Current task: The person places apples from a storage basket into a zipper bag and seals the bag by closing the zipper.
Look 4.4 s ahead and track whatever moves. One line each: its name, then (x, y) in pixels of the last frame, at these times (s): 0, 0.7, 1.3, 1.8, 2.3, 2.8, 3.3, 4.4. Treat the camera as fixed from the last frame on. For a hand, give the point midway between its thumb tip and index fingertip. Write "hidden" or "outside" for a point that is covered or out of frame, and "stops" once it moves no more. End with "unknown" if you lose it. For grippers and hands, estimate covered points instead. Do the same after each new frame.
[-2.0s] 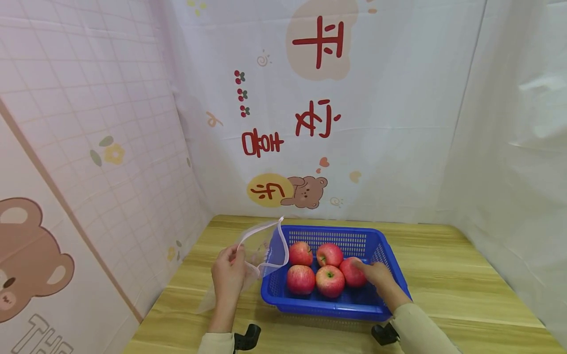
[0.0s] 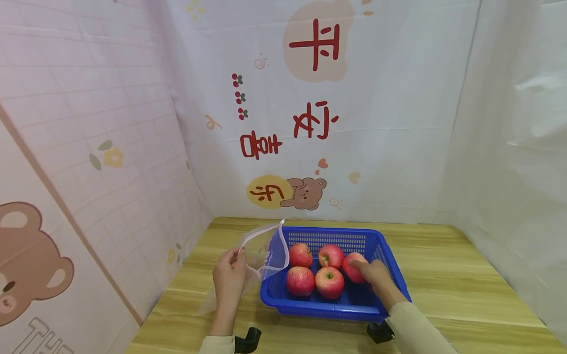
red apple: (355, 268) (353, 261) (346, 256) (339, 253) (322, 245) (298, 247) (275, 249) (261, 265)
right hand: (364, 265) (362, 258) (356, 250) (349, 247) (331, 240) (305, 240) (280, 241) (265, 254)

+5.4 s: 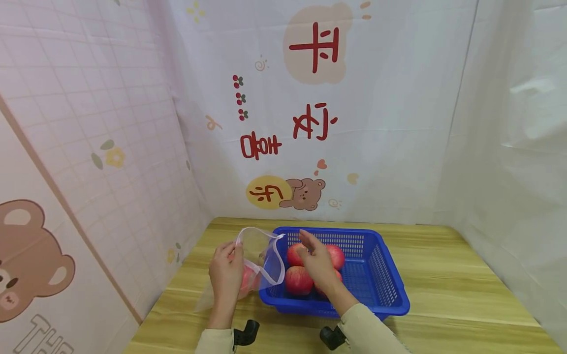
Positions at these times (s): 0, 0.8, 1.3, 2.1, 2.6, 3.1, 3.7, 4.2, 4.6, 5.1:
red apple: (333, 281) (333, 281) (333, 281) (326, 282) (326, 282) (326, 281) (325, 279) (327, 272) (330, 259) (327, 251)
left hand: (238, 245) (239, 248) (242, 256) stops
right hand: (299, 240) (333, 248) (338, 252) (332, 268) (330, 276) (330, 280) (328, 278) (331, 270) (334, 257) (332, 248)

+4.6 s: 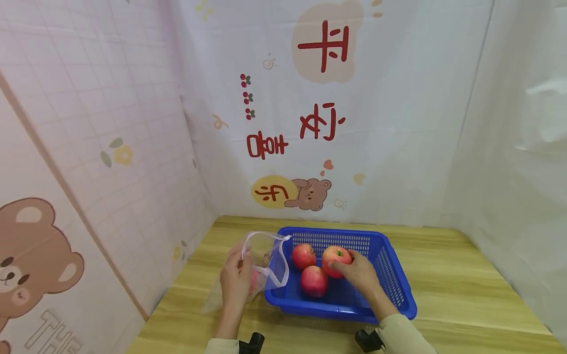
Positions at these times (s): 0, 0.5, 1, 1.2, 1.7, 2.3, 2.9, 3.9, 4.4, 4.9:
red apple: (253, 279) (252, 280) (254, 281) (254, 281) (254, 281) (259, 279) (255, 281) (253, 281) (221, 295) (221, 296)
red apple: (337, 262) (335, 254) (321, 252) (317, 252) (302, 251) (286, 255) (278, 250) (259, 256) (252, 274) (253, 275)
right hand: (340, 259) (338, 250) (325, 248) (321, 248) (306, 247) (289, 252) (281, 247) (283, 238) (302, 239) (315, 245)

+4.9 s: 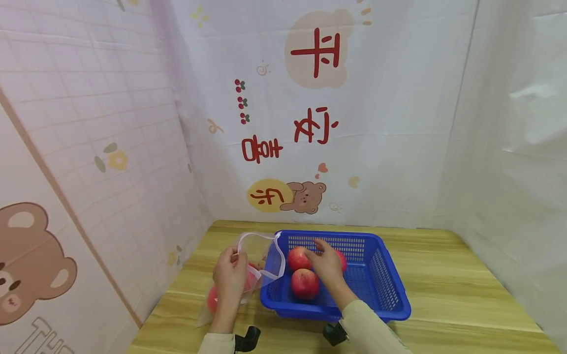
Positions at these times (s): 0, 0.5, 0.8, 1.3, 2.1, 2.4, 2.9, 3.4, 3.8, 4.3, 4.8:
red apple: (305, 284) (305, 284) (305, 284) (301, 282) (300, 283) (300, 283) (302, 284) (304, 279) (307, 270) (309, 260) (303, 255)
right hand: (310, 246) (314, 258) (314, 263) (314, 267) (312, 269) (311, 273) (312, 272) (312, 266) (314, 263) (317, 254) (312, 249)

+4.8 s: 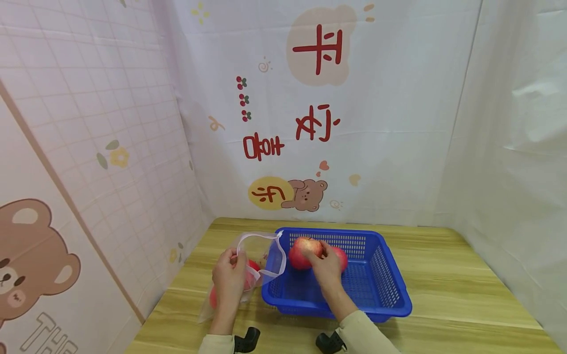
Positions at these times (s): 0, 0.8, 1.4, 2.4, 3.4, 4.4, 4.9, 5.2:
red apple: (251, 274) (252, 275) (250, 275) (245, 287) (241, 285) (247, 291) stops
red apple: (307, 253) (281, 254) (269, 256) (253, 269) (252, 271) stops
left hand: (242, 255) (243, 255) (242, 255) (237, 255) (237, 244) (241, 255) stops
right hand: (314, 246) (286, 249) (273, 250) (280, 247) (309, 236) (347, 217) (356, 209) (350, 207)

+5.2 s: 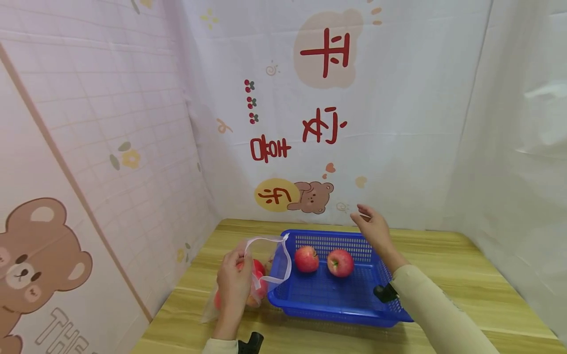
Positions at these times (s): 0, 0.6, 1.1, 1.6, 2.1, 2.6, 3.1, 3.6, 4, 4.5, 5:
red apple: (340, 263) (340, 263) (340, 263) (341, 263) (340, 263) (338, 262) (338, 263) (336, 252) (330, 239) (321, 234) (308, 236)
right hand: (357, 210) (339, 222) (333, 242) (338, 253) (340, 259) (340, 260) (339, 262) (339, 250) (333, 235) (324, 230) (311, 233)

